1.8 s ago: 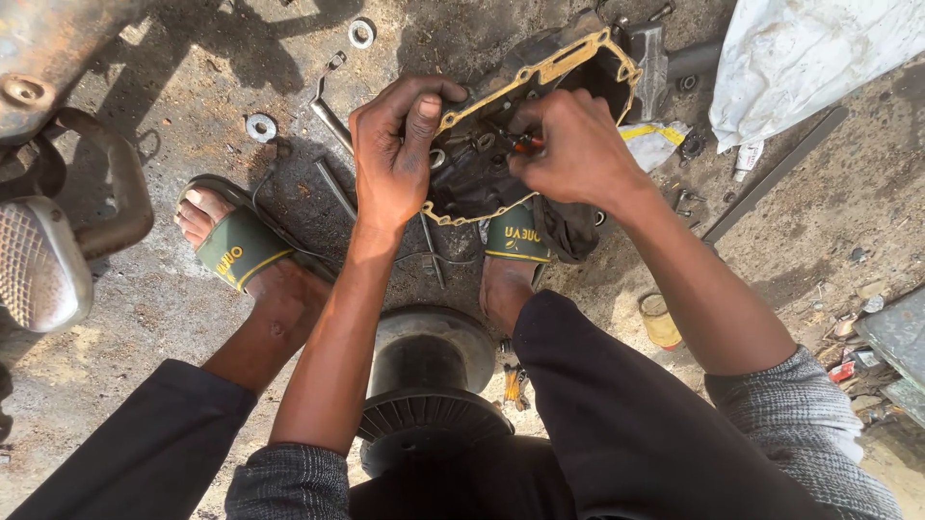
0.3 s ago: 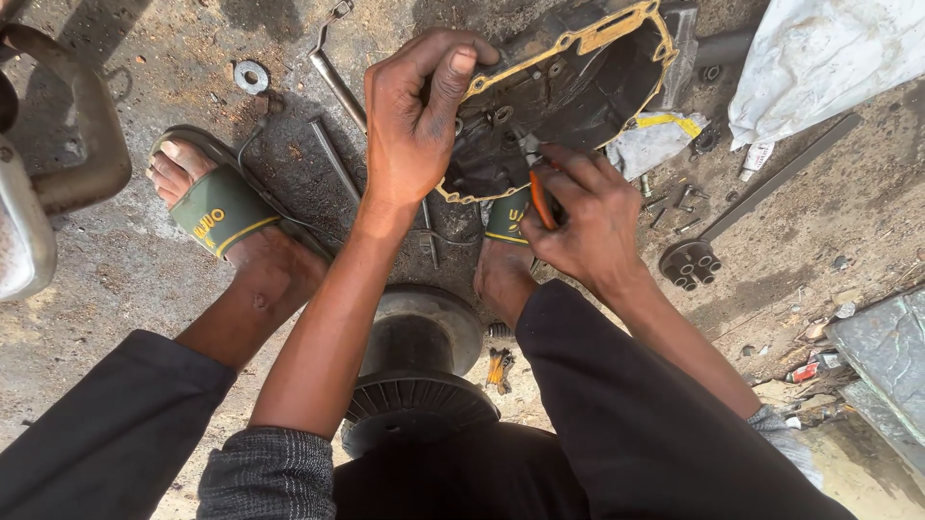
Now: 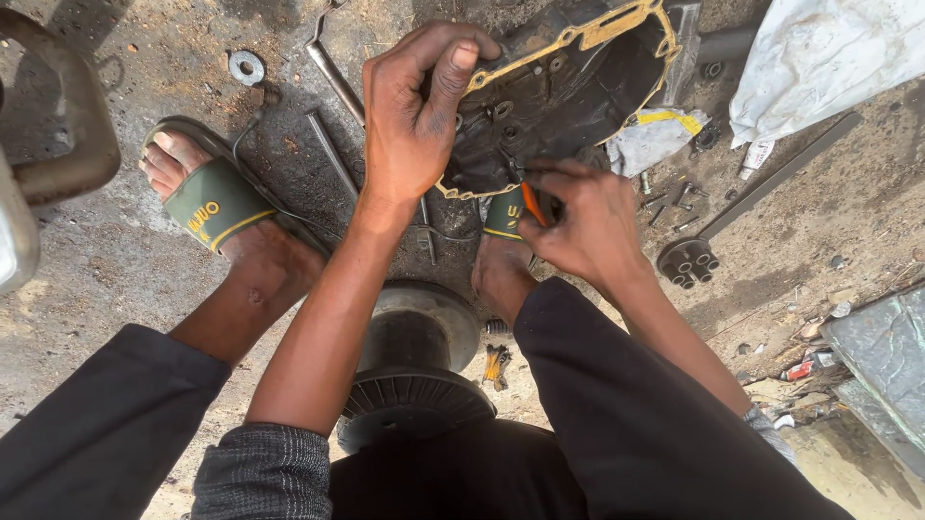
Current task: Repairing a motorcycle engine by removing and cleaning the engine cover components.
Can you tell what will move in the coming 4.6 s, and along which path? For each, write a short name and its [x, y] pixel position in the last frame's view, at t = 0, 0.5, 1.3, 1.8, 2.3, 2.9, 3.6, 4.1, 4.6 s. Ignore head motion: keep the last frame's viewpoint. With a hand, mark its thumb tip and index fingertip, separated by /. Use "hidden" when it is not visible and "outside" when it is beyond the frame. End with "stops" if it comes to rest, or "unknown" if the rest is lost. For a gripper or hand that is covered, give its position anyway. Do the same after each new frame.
black engine cover with yellow gasket: [552, 98] [547, 99] [549, 97] [538, 96] [545, 102] [543, 98] [530, 89] [524, 82] [525, 81]
orange-handled pliers: [532, 195] [541, 182] [542, 217] [507, 204] [517, 197] [515, 192] [474, 177] [460, 158] [480, 161]
left hand: [477, 50]/[491, 48] [480, 49]/[490, 48] [473, 47]/[485, 48] [413, 63]/[458, 58] [407, 63]/[453, 62] [404, 57]/[450, 59] [365, 33]/[426, 42] [344, 21]/[423, 33] [341, 15]/[428, 30]
right hand: [533, 220]/[532, 185] [541, 207]/[531, 174] [546, 241]/[530, 201] [516, 234]/[499, 199] [516, 218]/[506, 181] [515, 213]/[507, 179] [481, 202]/[475, 160] [472, 195]/[460, 151] [490, 187]/[489, 141]

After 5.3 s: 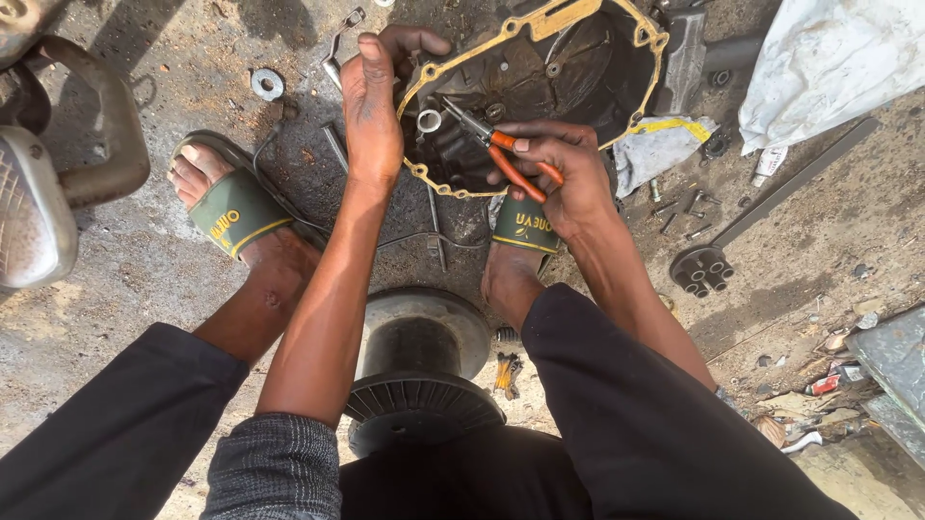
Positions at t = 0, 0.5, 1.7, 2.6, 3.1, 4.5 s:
orange-handled pliers: [500, 147] [490, 149] [504, 169] [584, 133] [548, 141] [549, 133]
left hand: [363, 39]/[436, 49] [352, 41]/[429, 49] [393, 40]/[457, 51] [403, 67]/[461, 63] [385, 49]/[436, 58] [389, 47]/[435, 57]
right hand: [522, 146]/[500, 128] [500, 164]/[487, 136] [508, 190]/[509, 152] [571, 167]/[581, 126] [540, 176]/[532, 125] [540, 165]/[534, 116]

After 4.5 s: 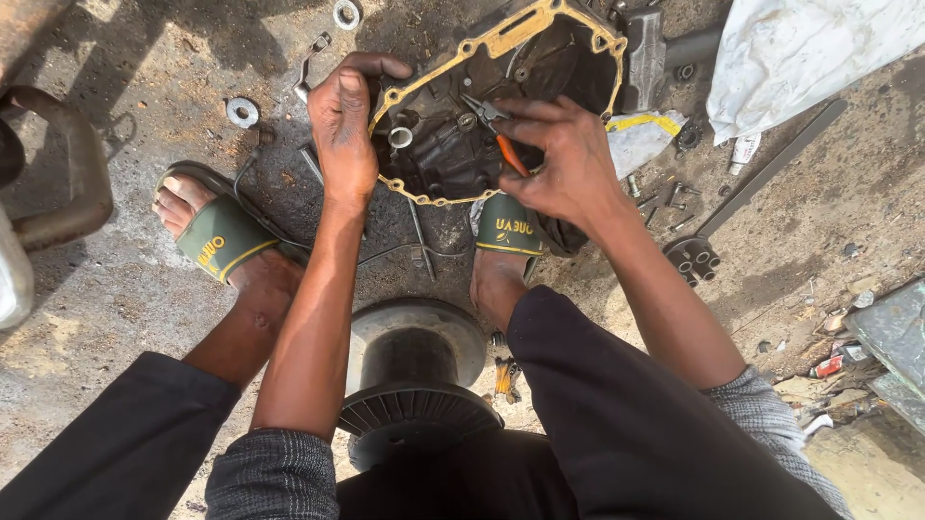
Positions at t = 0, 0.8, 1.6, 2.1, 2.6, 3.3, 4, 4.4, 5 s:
black engine cover with yellow gasket: [497, 104] [495, 108] [485, 100] [473, 95] [496, 100] [509, 105] [514, 112] [514, 106] [525, 104]
orange-handled pliers: [506, 139] [524, 148] [638, 180] stops
dark cleaning rag: [564, 235] [564, 235] [518, 158] [606, 226] [699, 179] [604, 131] [614, 132] [599, 152] [595, 147]
left hand: [350, 69]/[399, 74] [349, 64]/[395, 71] [351, 51]/[393, 60] [330, 43]/[370, 52] [385, 46]/[409, 56] [454, 66]/[449, 57] [463, 86]/[455, 79] [454, 81]/[449, 75] [451, 83]/[455, 81]
right hand: [513, 169]/[502, 122] [534, 182]/[521, 130] [528, 115]/[535, 108] [694, 224]/[703, 215] [727, 189]/[745, 190] [529, 142]/[527, 131] [554, 145]/[547, 124] [514, 126]/[512, 122] [498, 84]/[515, 45]

